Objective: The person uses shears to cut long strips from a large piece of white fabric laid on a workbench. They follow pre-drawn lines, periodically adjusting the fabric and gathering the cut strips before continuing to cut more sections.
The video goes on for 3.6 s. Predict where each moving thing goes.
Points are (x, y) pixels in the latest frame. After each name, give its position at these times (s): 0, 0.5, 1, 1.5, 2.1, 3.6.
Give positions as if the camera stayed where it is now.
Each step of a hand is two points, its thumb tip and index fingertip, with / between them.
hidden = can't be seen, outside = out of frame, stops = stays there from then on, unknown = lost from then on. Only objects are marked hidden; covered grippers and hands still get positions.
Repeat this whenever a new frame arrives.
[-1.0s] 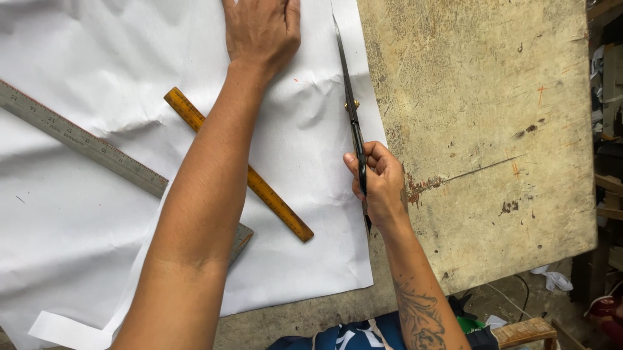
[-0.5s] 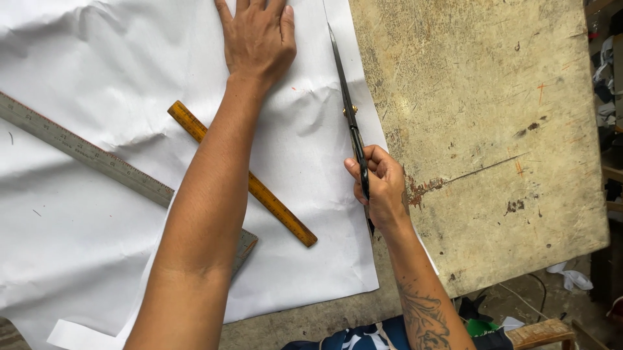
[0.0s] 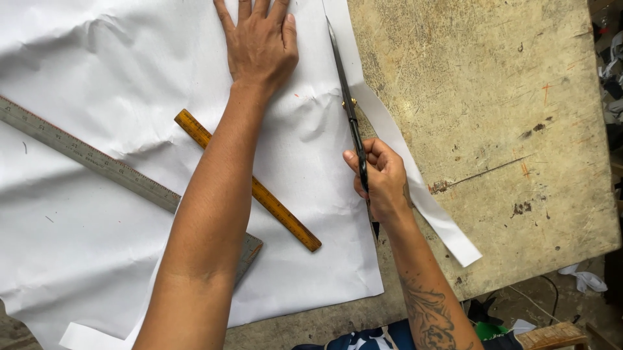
black metal shears: (351, 115) (348, 115) (343, 99) (340, 79) (334, 62) (336, 57)
right hand: (346, 153)/(362, 161) (343, 154)/(357, 161) (337, 137)/(350, 146) (333, 117)/(347, 126) (326, 99)/(337, 107) (329, 95)/(340, 99)

